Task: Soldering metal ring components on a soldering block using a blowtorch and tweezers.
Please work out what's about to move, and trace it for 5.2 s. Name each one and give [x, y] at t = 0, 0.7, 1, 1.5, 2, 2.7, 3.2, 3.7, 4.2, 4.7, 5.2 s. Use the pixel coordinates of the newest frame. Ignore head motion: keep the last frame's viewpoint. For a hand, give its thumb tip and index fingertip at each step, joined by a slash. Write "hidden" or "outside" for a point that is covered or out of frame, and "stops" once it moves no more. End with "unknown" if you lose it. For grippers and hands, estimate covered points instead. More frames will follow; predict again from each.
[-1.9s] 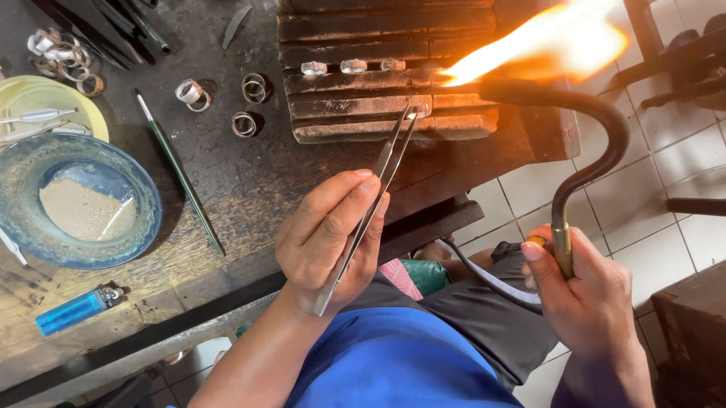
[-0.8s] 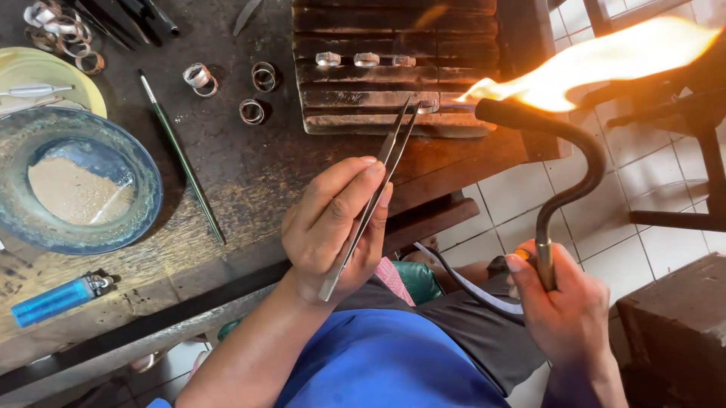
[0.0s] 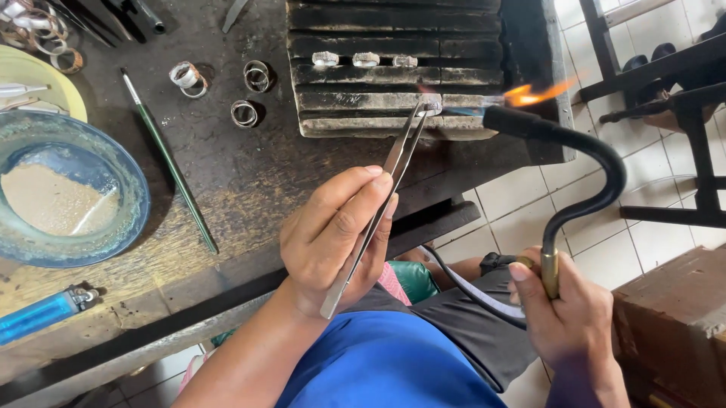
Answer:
steel tweezers: [378, 204] [392, 201] [399, 204] stops
blowtorch with curved black neck and brass handle: [605, 197] [592, 201] [591, 202] [587, 203] [591, 202] [587, 209] [586, 209] [588, 208] [595, 208] [600, 207] [589, 208]
left hand: [389, 201]/[387, 182] [404, 190]/[400, 181] [408, 196]/[408, 188] [410, 190]/[411, 184] stops

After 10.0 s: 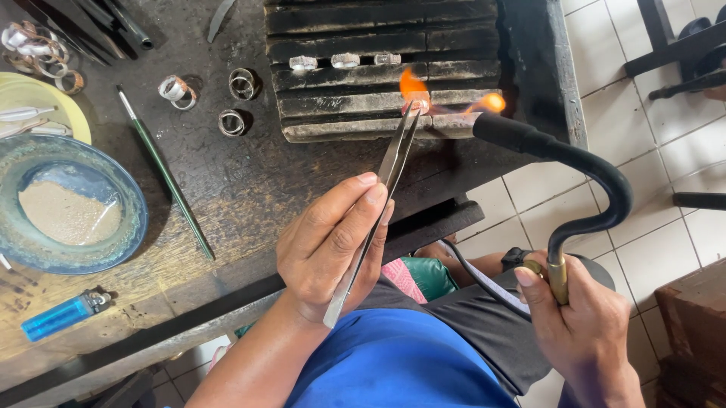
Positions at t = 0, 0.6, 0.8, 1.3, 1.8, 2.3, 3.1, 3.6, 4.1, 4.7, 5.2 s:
steel tweezers: [375, 211] [374, 212] [367, 213] [354, 214] [352, 214] [360, 212] [368, 208] [379, 202] [360, 203] [362, 208] [359, 210]
blowtorch with curved black neck and brass handle: [613, 218] [627, 214] [703, 219] [688, 208] [604, 193] [645, 188] [635, 189] [627, 189] [643, 183] [627, 190] [629, 193]
silver ring: [417, 107] [417, 107] [417, 107] [417, 107] [417, 107] [420, 108] [423, 107] [429, 104] [427, 106] [430, 109] [437, 110]
left hand: [389, 199]/[379, 194] [389, 199]/[379, 194] [382, 204]/[371, 194] [371, 206]/[358, 194] [369, 206]/[356, 193] [376, 201]/[367, 189] [381, 201]/[371, 187] [394, 190]/[385, 178] [375, 195]/[364, 179] [377, 199]/[370, 182] [375, 202]/[364, 187]
right hand: [527, 273]/[536, 260] [532, 269]/[540, 266] [553, 264]/[558, 258] [536, 265]/[538, 259] [521, 265]/[530, 255] [532, 260]/[537, 255] [528, 258]/[531, 259] [526, 257]/[532, 259] [532, 258]/[539, 252] [529, 264]/[534, 259] [528, 263]/[528, 263]

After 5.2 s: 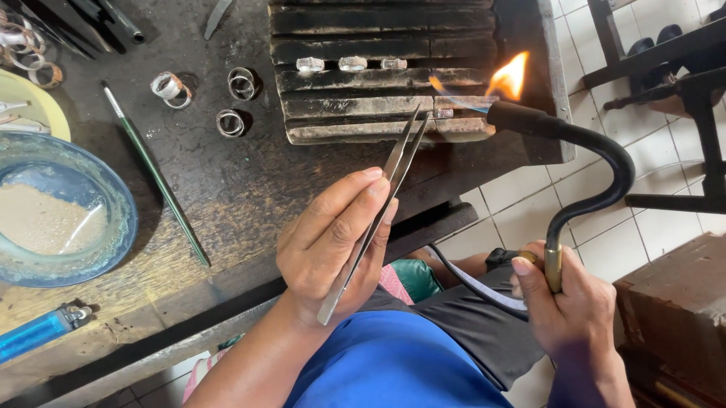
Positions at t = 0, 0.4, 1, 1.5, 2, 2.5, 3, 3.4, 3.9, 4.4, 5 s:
steel tweezers: [378, 211] [387, 215] [399, 216] [396, 217] [389, 214] [389, 212] [395, 212] [390, 215] [382, 216] [388, 217] [395, 215]
blowtorch with curved black neck and brass handle: [614, 194] [603, 202] [599, 205] [583, 205] [616, 202] [606, 201] [615, 197] [614, 194] [620, 194] [656, 196] [609, 202]
left hand: [391, 203]/[385, 188] [400, 211]/[397, 195] [410, 211]/[405, 197] [407, 210]/[401, 195] [401, 208]/[397, 193] [401, 204]/[396, 189] [409, 199]/[407, 186] [404, 205]/[399, 190] [394, 211]/[388, 192] [400, 213]/[395, 194] [409, 206]/[406, 191]
right hand: [524, 260]/[523, 261] [523, 265]/[524, 266] [525, 264]/[528, 265] [522, 264]/[525, 266] [528, 264]/[531, 263] [523, 263]/[525, 264] [525, 261]/[527, 261] [526, 262]/[527, 262] [532, 261]/[531, 259] [542, 258]/[541, 253] [526, 261]/[529, 263]

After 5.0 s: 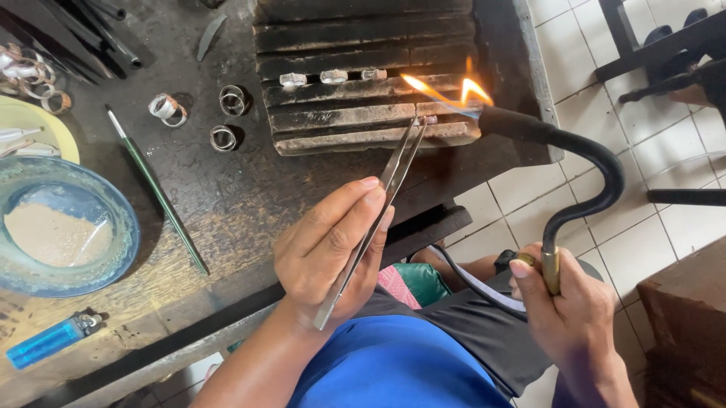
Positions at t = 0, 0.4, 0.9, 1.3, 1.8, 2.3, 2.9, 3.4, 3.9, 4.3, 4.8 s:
steel tweezers: [372, 221] [374, 212] [351, 226] [361, 223] [376, 223] [377, 221] [311, 200] [376, 186] [335, 230] [320, 170] [346, 75]
blowtorch with curved black neck and brass handle: [605, 201] [604, 195] [614, 194] [609, 190] [612, 187] [606, 185] [612, 186] [659, 186] [640, 181] [649, 185] [674, 179]
silver ring: [425, 120] [424, 119] [414, 124] [413, 124] [423, 122] [422, 121] [404, 121] [412, 125] [422, 130] [426, 132] [392, 131]
left hand: [387, 212]/[379, 198] [389, 203]/[380, 188] [368, 219]/[355, 201] [377, 208]/[372, 194] [390, 208]/[387, 198] [388, 206]/[387, 199] [339, 183]/[337, 164] [353, 170]/[398, 159] [366, 214]/[360, 193] [359, 164]/[359, 153] [323, 44]/[320, 63]
right hand: [521, 263]/[526, 265] [520, 260]/[521, 262] [524, 262]/[525, 260] [521, 263]/[525, 256] [523, 258]/[523, 256] [520, 256]/[520, 260] [527, 256]/[531, 254] [549, 258]/[551, 258] [536, 259]/[543, 259] [542, 258]/[546, 259] [548, 252]/[548, 257]

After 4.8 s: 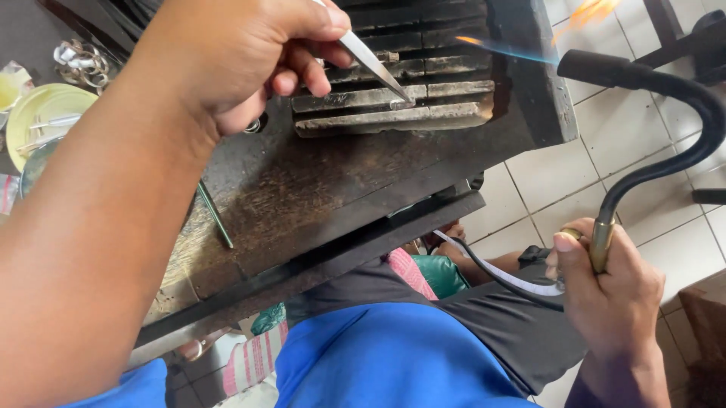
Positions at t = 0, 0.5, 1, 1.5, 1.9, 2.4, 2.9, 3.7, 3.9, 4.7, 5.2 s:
steel tweezers: [361, 52] [358, 46] [233, 31] [340, 181] [349, 191] [328, 194] [331, 198] [340, 195] [336, 195] [341, 191] [340, 185]
blowtorch with curved black neck and brass handle: [697, 154] [706, 155] [680, 154] [627, 159] [616, 165] [602, 181] [606, 184] [602, 181] [589, 187] [613, 173] [615, 172]
silver ring: [403, 104] [401, 100] [395, 98] [395, 98] [394, 99] [394, 101] [394, 101] [394, 101] [394, 101] [388, 97] [387, 94]
left hand: [340, 23]/[337, 41] [338, 17]/[329, 29] [281, 28]/[286, 47] [356, 173]/[342, 153] [365, 180]/[356, 163] [342, 184]/[328, 166] [344, 188]/[333, 168] [354, 185]/[342, 168] [349, 185]/[339, 166] [357, 183]/[342, 162] [358, 176]/[343, 154]
right hand: [563, 232]/[563, 238] [567, 231]/[567, 236] [553, 233]/[553, 236] [530, 238]/[537, 235] [523, 239]/[530, 238] [522, 252]/[527, 249] [522, 253]/[528, 250] [520, 250]/[527, 243] [517, 256]/[525, 243] [520, 244]/[524, 242] [521, 244]/[526, 241]

